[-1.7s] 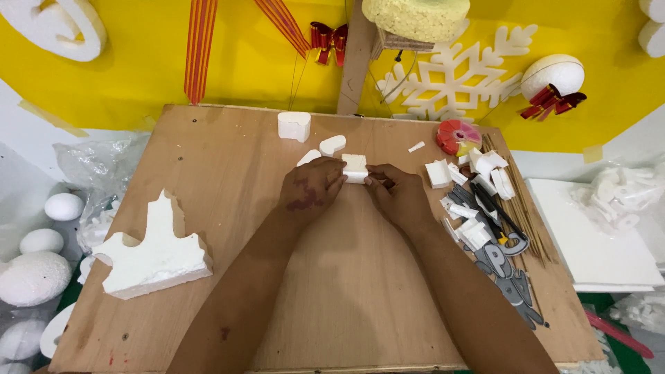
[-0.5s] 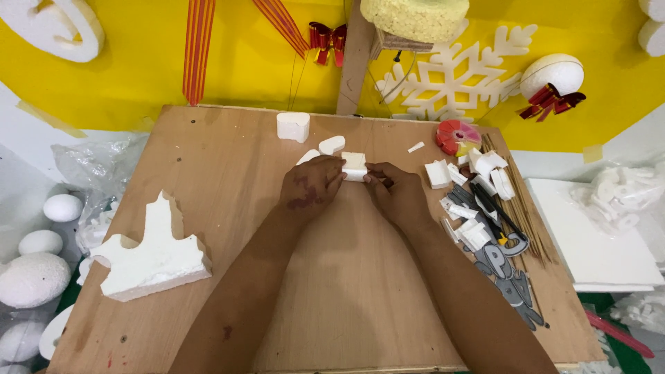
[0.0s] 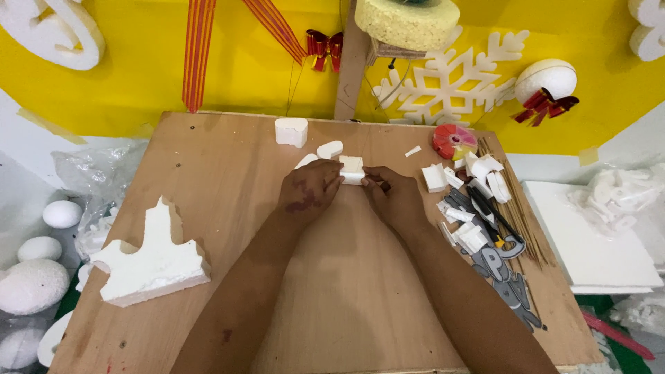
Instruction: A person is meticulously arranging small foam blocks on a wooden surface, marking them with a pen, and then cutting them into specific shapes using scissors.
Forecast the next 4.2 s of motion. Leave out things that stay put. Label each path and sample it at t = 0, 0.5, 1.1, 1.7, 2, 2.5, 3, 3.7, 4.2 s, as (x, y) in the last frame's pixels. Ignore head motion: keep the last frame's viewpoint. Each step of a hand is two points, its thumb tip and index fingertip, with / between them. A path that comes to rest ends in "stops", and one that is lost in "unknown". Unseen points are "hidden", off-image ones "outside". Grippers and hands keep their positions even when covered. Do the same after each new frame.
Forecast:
thick white foam heart block: (351, 170) (351, 169) (352, 169) (352, 167) (352, 167) (352, 166) (352, 165) (343, 159) (336, 155)
left hand: (337, 175)/(341, 167) (339, 174)/(341, 166) (339, 173)/(341, 168) (339, 171)/(341, 165) (338, 172)/(341, 165) (338, 170)/(342, 164) (339, 168)/(342, 160) (335, 164)/(337, 157) (319, 173)/(325, 168)
right hand: (369, 179)/(365, 171) (368, 177)/(365, 169) (370, 177)/(365, 169) (370, 176)/(365, 167) (370, 175)/(365, 166) (369, 174)/(366, 166) (369, 173)/(366, 164) (378, 169)/(376, 161) (377, 180)/(380, 165)

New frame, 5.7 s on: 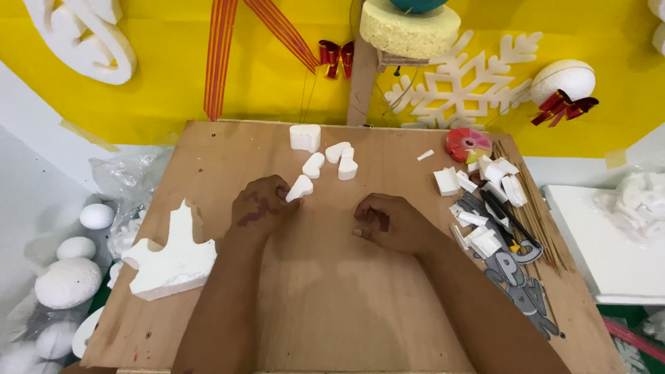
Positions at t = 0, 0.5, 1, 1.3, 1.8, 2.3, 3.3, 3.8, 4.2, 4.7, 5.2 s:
thick white foam heart block: (347, 163) (347, 163) (347, 163) (347, 163) (326, 224) (365, 230) (362, 225) (367, 221) (374, 227) (376, 231) (371, 211)
left hand: (297, 200)/(286, 193) (300, 199)/(289, 192) (307, 196)/(285, 185) (303, 176)/(283, 180) (289, 170)/(290, 173) (343, 234)/(354, 221) (354, 242)/(365, 219) (355, 235)/(368, 204) (357, 225)/(364, 205) (360, 257)/(357, 212) (354, 221)/(359, 215)
right hand: (358, 232)/(356, 220) (355, 231)/(355, 221) (349, 234)/(344, 213) (318, 209)/(331, 174) (328, 252)/(336, 230) (375, 243)/(358, 221) (373, 248)/(365, 199) (374, 240)/(367, 202) (377, 223)/(366, 206) (385, 242)/(380, 197) (375, 239)/(383, 209)

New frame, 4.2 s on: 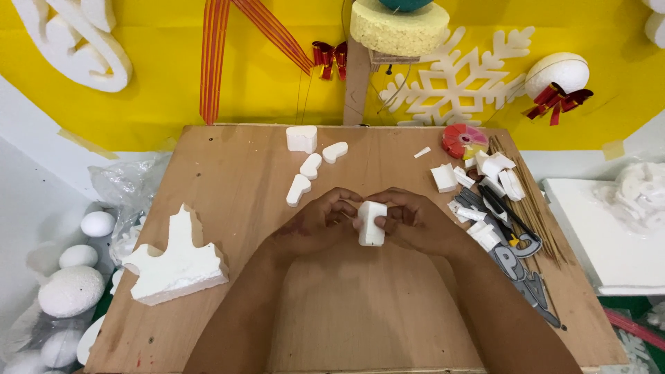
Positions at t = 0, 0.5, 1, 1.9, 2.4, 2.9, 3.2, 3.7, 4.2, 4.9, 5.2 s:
thick white foam heart block: (372, 223) (375, 227) (369, 207) (367, 199) (365, 197) stops
left hand: (355, 222)/(362, 202) (359, 253)/(355, 209) (353, 218)/(357, 212) (359, 217)/(365, 198) (356, 212)/(362, 195) (357, 207)/(361, 196) stops
right hand: (375, 219)/(364, 202) (383, 238)/(377, 194) (374, 236)/(381, 205) (383, 217)/(378, 203) (383, 214)/(375, 200) (384, 209)/(375, 196) (381, 206)/(375, 195) stops

